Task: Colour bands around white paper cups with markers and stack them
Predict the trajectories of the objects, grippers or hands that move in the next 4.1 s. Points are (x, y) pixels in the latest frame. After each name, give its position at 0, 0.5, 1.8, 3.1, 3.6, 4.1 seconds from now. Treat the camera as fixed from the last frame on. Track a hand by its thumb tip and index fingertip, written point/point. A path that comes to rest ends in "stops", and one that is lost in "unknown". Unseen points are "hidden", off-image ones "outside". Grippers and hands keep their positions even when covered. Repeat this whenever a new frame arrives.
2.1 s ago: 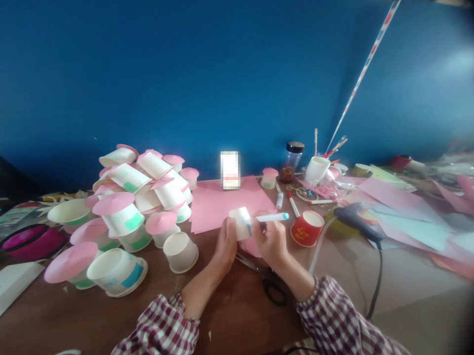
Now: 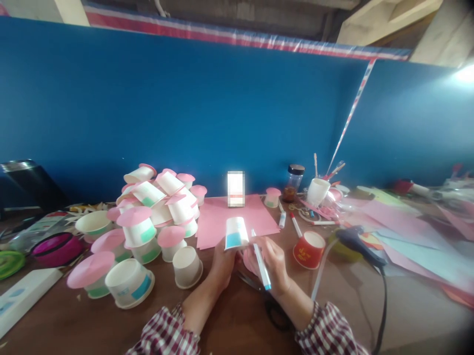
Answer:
white marker with blue end: (261, 264) (284, 234) (270, 245) (270, 240) (273, 237) (287, 229)
right hand: (252, 247)/(248, 243) (269, 234)/(264, 235) (255, 248)/(252, 248) (258, 242)/(255, 244) (261, 239)/(257, 241) (275, 228)/(273, 228)

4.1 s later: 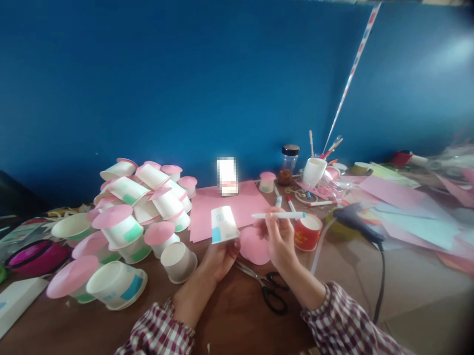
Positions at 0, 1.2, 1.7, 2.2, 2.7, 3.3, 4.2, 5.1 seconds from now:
white marker with blue end: (280, 215) (118, 264) (113, 272) (170, 256) (220, 209) (254, 204) (242, 222) (257, 224)
white paper cup with solid blue patch: (224, 225) (112, 265) (110, 285) stops
white paper cup: (179, 262) (179, 262) (179, 262) (166, 271) (198, 222) (231, 216) (220, 233) (225, 232)
plain white paper cup: hidden hidden hidden hidden hidden (223, 233) (189, 256) (190, 252)
left hand: (237, 232)/(234, 228) (245, 245)/(240, 228) (246, 244)/(243, 229) unknown
right hand: (267, 215)/(265, 214) (93, 276)/(104, 251) (95, 288)/(101, 257) (161, 268)/(162, 251) (199, 213)/(213, 204) (237, 200)/(248, 196) (223, 223)/(235, 218) (243, 221)/(242, 216)

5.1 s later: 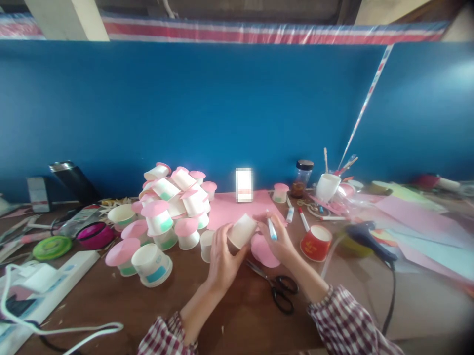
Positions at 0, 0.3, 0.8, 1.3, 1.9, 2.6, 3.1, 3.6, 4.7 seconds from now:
white marker with blue end: (271, 228) (270, 228) (282, 225) (276, 237) (275, 235) (274, 235) (273, 235) (271, 236) (276, 234)
white paper cup: (242, 232) (246, 230) (251, 224) (246, 225) (248, 227) stops
left hand: (245, 242)/(233, 225) (252, 245)/(239, 219) (247, 225)/(250, 218) (238, 221)/(249, 221) (240, 222)/(250, 225) stops
right hand: (259, 223)/(258, 220) (257, 226)/(258, 219) (275, 220)/(274, 211) (264, 236)/(258, 231) (262, 233)/(260, 234) (262, 233)/(260, 234) (261, 233)/(258, 233) (260, 235)/(259, 241) (264, 231)/(261, 233)

